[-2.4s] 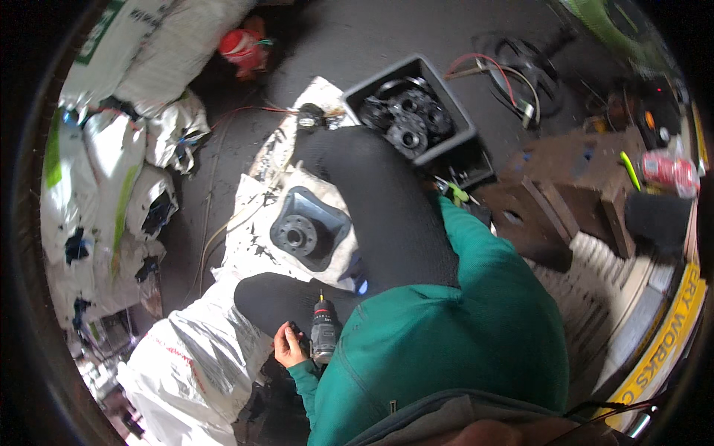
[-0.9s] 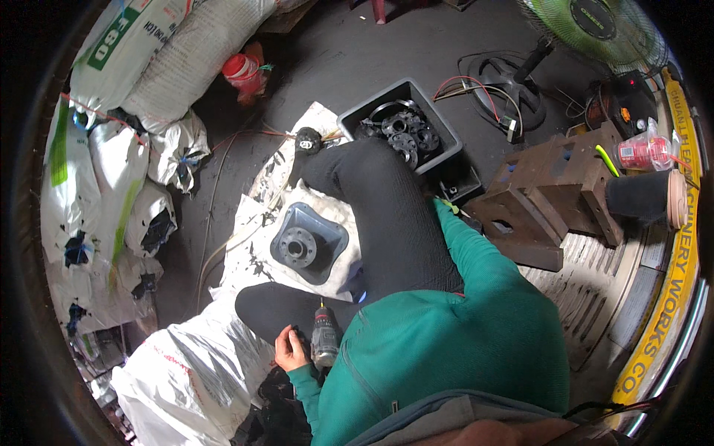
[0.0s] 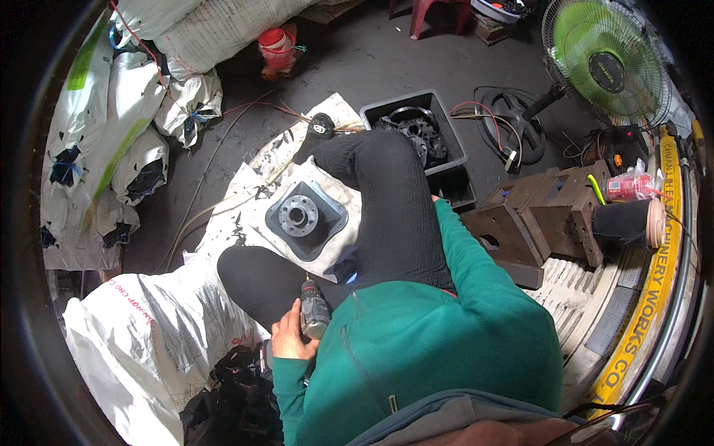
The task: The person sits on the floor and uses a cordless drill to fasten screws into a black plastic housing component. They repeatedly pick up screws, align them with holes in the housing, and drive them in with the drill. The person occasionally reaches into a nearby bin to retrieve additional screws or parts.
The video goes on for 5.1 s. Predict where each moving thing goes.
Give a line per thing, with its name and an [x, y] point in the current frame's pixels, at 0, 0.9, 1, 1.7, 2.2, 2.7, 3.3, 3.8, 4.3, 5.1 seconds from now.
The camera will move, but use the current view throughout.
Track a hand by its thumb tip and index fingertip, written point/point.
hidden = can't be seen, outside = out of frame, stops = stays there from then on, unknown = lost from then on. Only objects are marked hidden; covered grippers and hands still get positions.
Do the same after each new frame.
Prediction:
grey cordless drill: [314, 311] [272, 308] [272, 306] [276, 298] [242, 247] [236, 235] [237, 229] [248, 232] [250, 230] [276, 282]
handful of silver screws: hidden [318, 223] [318, 227] [325, 240] hidden hidden hidden hidden hidden [329, 228]
left hand: [310, 339]/[295, 303] [293, 322]/[264, 285] [293, 321]/[267, 285] [293, 315]/[271, 281] [259, 269]/[245, 242] [241, 268]/[235, 242] [251, 253]/[245, 241] [252, 258]/[245, 238] [256, 257]/[247, 237] [293, 294]/[280, 268]
right hand: [417, 195]/[417, 196] [313, 209]/[304, 204] [312, 214]/[303, 210] [311, 224]/[302, 225] [322, 204]/[322, 209] [298, 209]/[303, 216] [293, 209]/[301, 214] [299, 209]/[310, 209] [300, 206]/[311, 207] [322, 212]/[302, 214]

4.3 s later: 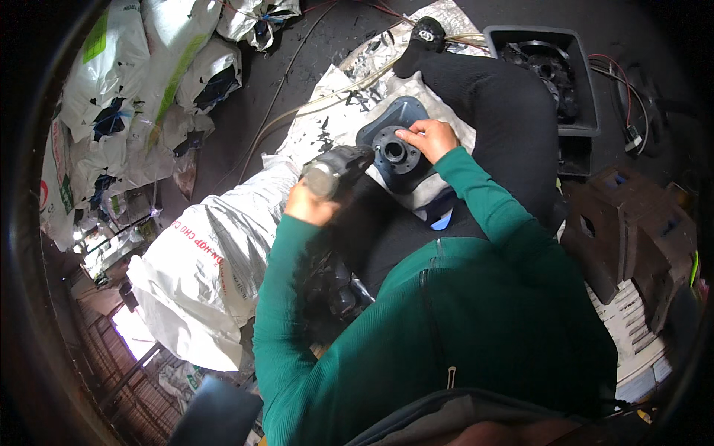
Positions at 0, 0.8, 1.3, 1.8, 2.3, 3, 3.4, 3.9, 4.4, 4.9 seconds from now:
grey cordless drill: [335, 172] [360, 247] [343, 240] [338, 240] [338, 221] [361, 196] [361, 199] [353, 197] [368, 207] [365, 248]
handful of silver screws: hidden [431, 177] [431, 184] [430, 187] hidden hidden hidden hidden hidden [453, 167]
left hand: [339, 198]/[331, 173] [376, 259]/[366, 231] [356, 262]/[347, 227] [351, 263]/[344, 230] [339, 249]/[337, 218] [353, 211]/[358, 177] [353, 220]/[355, 190] [362, 228]/[350, 202] [371, 234]/[353, 196] [380, 263]/[365, 225]
right hand: [399, 134]/[412, 134] [426, 159]/[401, 153] [416, 169]/[405, 161] [407, 177]/[400, 169] [432, 143]/[424, 143] [414, 143]/[415, 146] [413, 146]/[415, 150] [405, 148]/[415, 146] [414, 146]/[425, 143] [449, 154]/[429, 142]

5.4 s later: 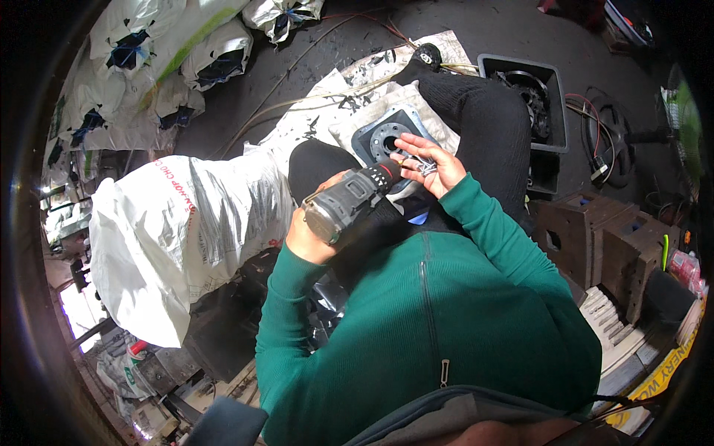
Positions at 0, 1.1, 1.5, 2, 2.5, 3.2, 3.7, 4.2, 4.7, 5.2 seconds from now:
grey cordless drill: [348, 201] [348, 194] [354, 204] [359, 206] [355, 185] [380, 159] [373, 156] [364, 211] [361, 222] [357, 219]
handful of silver screws: [426, 166] [421, 181] [418, 177] [415, 176] hidden hidden hidden [431, 186] [422, 189] [420, 187]
left hand: [360, 221]/[353, 179] [354, 218]/[352, 181] [359, 227]/[356, 184] [360, 223]/[362, 188] [357, 203]/[355, 167] [370, 175]/[379, 141] [366, 185]/[364, 155] [367, 230]/[372, 197] [364, 241]/[363, 204] [363, 240]/[362, 203]
right hand: [421, 150]/[404, 141] [411, 162]/[397, 162] [414, 157]/[403, 153] [412, 157]/[402, 153] [423, 161]/[412, 159] [396, 166]/[395, 180] [396, 166]/[396, 177] [436, 164]/[413, 162] [425, 165]/[401, 164] [420, 165]/[398, 163]

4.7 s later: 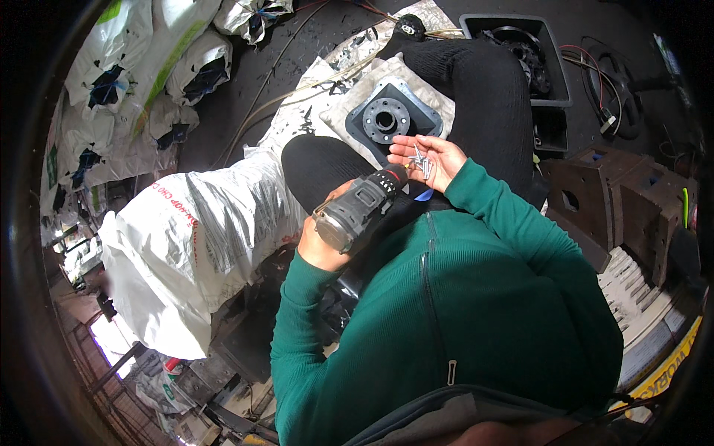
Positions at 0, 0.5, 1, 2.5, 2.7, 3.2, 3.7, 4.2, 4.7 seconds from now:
grey cordless drill: [358, 209] [351, 208] [335, 205] [327, 140] [326, 138] [337, 147] [358, 238] [347, 263] [347, 263]
black plastic horn housing with fitted flange: [389, 119] [389, 119] [389, 119] [394, 119] [392, 121] [392, 121] [384, 115] [226, 257] [352, 290]
left hand: [366, 227]/[358, 189] [364, 227]/[357, 189] [350, 231]/[340, 188] [333, 157]/[328, 130] [328, 155]/[326, 124] [339, 148]/[342, 117] [369, 253]/[347, 208] [258, 283]/[246, 269] [343, 301]/[336, 304]
right hand: [421, 138]/[396, 141] [416, 139]/[393, 141] [410, 146]/[398, 146] [401, 121]/[399, 126] [393, 128]/[395, 131] [394, 134]/[394, 136] [396, 109]/[397, 112] [273, 202]/[266, 206] [398, 96]/[379, 97]

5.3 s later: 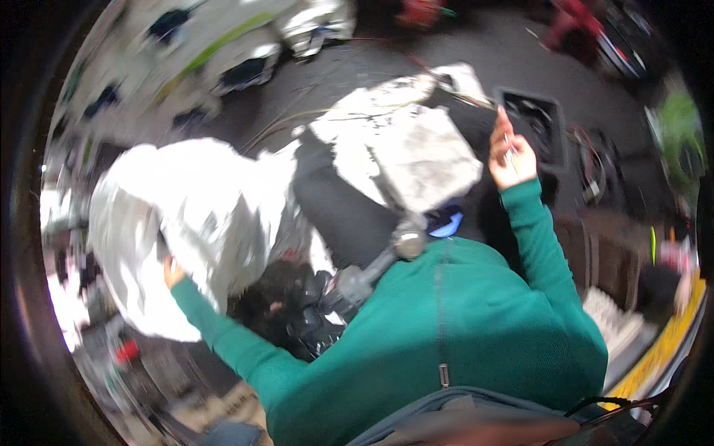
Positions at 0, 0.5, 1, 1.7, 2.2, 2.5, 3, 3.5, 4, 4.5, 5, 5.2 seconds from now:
grey cordless drill: [366, 274] [366, 274] [366, 274] [366, 274] [366, 274] [385, 251] [354, 227] [365, 206] [397, 184] [390, 184] [380, 189] [382, 190]
black plastic horn housing: hidden hidden [145, 281] [417, 153] stops
round black plastic flange: hidden hidden hidden hidden hidden [546, 105] [419, 156] [411, 159] [420, 148] stops
handful of silver screws: hidden hidden hidden hidden hidden hidden hidden hidden [448, 163] [452, 167] [450, 177] [448, 179]
left hand: [179, 255]/[169, 251] [160, 278]/[158, 277] [137, 289]/[136, 297] [411, 152]/[397, 157] [364, 229]/[356, 218] [376, 281]/[372, 248] [373, 246]/[355, 228] [383, 226]/[363, 205] [409, 212]/[396, 167] [404, 212]/[395, 170] [395, 219]/[379, 173] [394, 219]/[381, 171]
right hand: [512, 141]/[496, 112] [551, 121]/[538, 105] [576, 140]/[566, 131] [545, 153]/[537, 154] [520, 157]/[529, 159] [553, 124]/[552, 131] [431, 158]/[437, 162] [423, 157]/[430, 154] [452, 137]/[429, 138] [444, 144]/[425, 144] [434, 157]/[425, 154] [430, 159]/[422, 157]

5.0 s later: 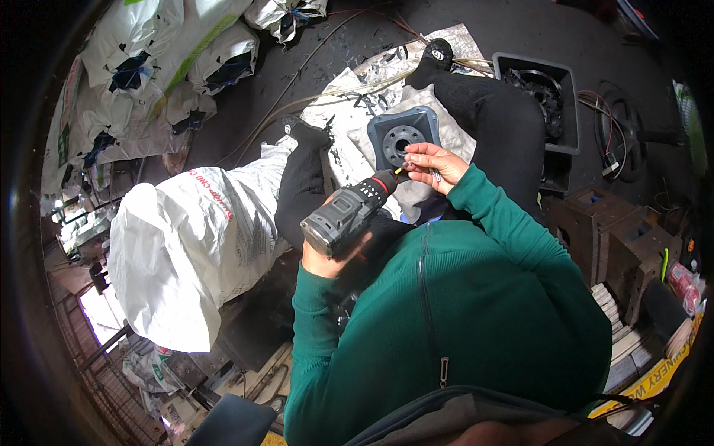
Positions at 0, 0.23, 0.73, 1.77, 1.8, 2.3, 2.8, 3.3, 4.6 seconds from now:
grey cordless drill: [346, 214] [349, 215] [346, 189] [347, 147] [347, 147] [345, 146] [344, 143] [346, 147] [357, 154]
left hand: [367, 238]/[345, 195] [365, 239]/[347, 193] [361, 215]/[350, 177] [354, 175]/[343, 158] [352, 174]/[342, 156] [348, 174]/[339, 154] [346, 170]/[336, 150] [349, 174]/[340, 155] [374, 173]/[358, 155]
right hand: [415, 156]/[407, 151] [411, 159]/[404, 154] [427, 148]/[418, 154] [399, 134]/[404, 140] [398, 134]/[404, 139] [398, 132]/[402, 138] [396, 131]/[401, 137] [399, 134]/[404, 140] [409, 139]/[420, 140]

